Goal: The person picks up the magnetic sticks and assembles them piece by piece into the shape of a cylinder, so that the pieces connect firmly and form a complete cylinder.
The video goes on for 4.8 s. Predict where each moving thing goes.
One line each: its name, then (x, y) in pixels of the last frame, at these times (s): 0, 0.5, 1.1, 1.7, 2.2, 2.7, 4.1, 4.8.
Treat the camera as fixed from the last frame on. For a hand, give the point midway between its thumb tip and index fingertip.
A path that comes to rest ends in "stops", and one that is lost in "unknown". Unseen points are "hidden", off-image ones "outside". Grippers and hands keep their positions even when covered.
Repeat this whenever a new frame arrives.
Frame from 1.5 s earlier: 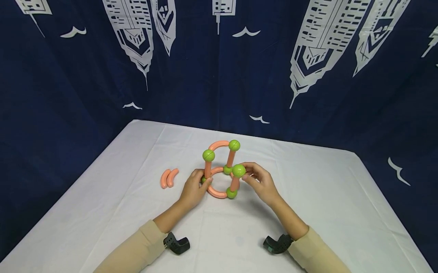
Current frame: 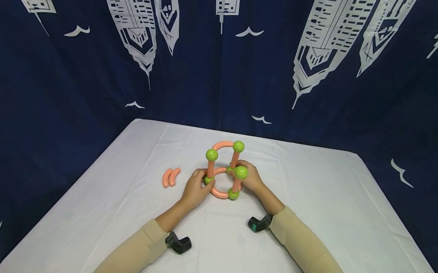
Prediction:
pink and green magnetic stick-and-ball frame: (227, 171) (231, 173) (235, 174) stops
curved pink magnetic stick: (173, 176) (173, 176) (173, 176) (173, 176) (173, 176) (173, 176) (178, 176) (185, 178)
left hand: (217, 177) (221, 176) (226, 174) (229, 170) (229, 169) (211, 170) (185, 177) (192, 177)
right hand: (235, 169) (244, 174) (249, 179) (253, 183) stops

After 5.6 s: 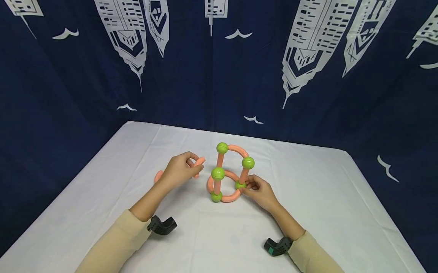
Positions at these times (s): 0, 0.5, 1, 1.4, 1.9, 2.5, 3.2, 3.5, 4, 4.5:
curved pink magnetic stick: (196, 165) (208, 155) (211, 155) (213, 157) (216, 153) stops
left hand: (206, 164) (217, 154) (219, 154) (221, 156) (213, 158) (220, 189) (218, 183) (218, 180) (218, 177) (222, 172)
right hand: (246, 186) (246, 186) (247, 185) (247, 185) (247, 185) (247, 181) (243, 186) (241, 188) (241, 190) (239, 193)

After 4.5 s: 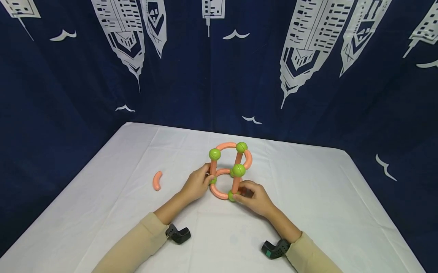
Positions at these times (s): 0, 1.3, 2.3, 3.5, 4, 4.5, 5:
curved pink magnetic stick: (156, 180) (156, 180) (156, 180) (157, 178) (158, 177) (164, 177) (176, 180)
left hand: (220, 172) (222, 170) (200, 172) (163, 178) (164, 176) (169, 171) (185, 178)
right hand: (238, 193) (249, 182) stops

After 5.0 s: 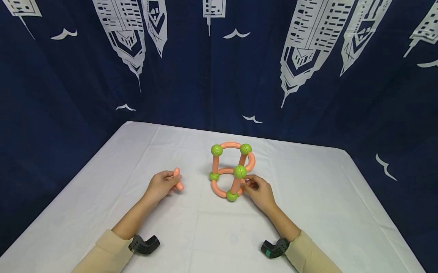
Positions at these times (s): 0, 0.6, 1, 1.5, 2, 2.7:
curved pink magnetic stick: (177, 179) (193, 183) (206, 179) (216, 169) (220, 167) (223, 167)
left hand: (185, 177) (201, 182) (213, 178) (226, 169) (230, 165) (232, 165)

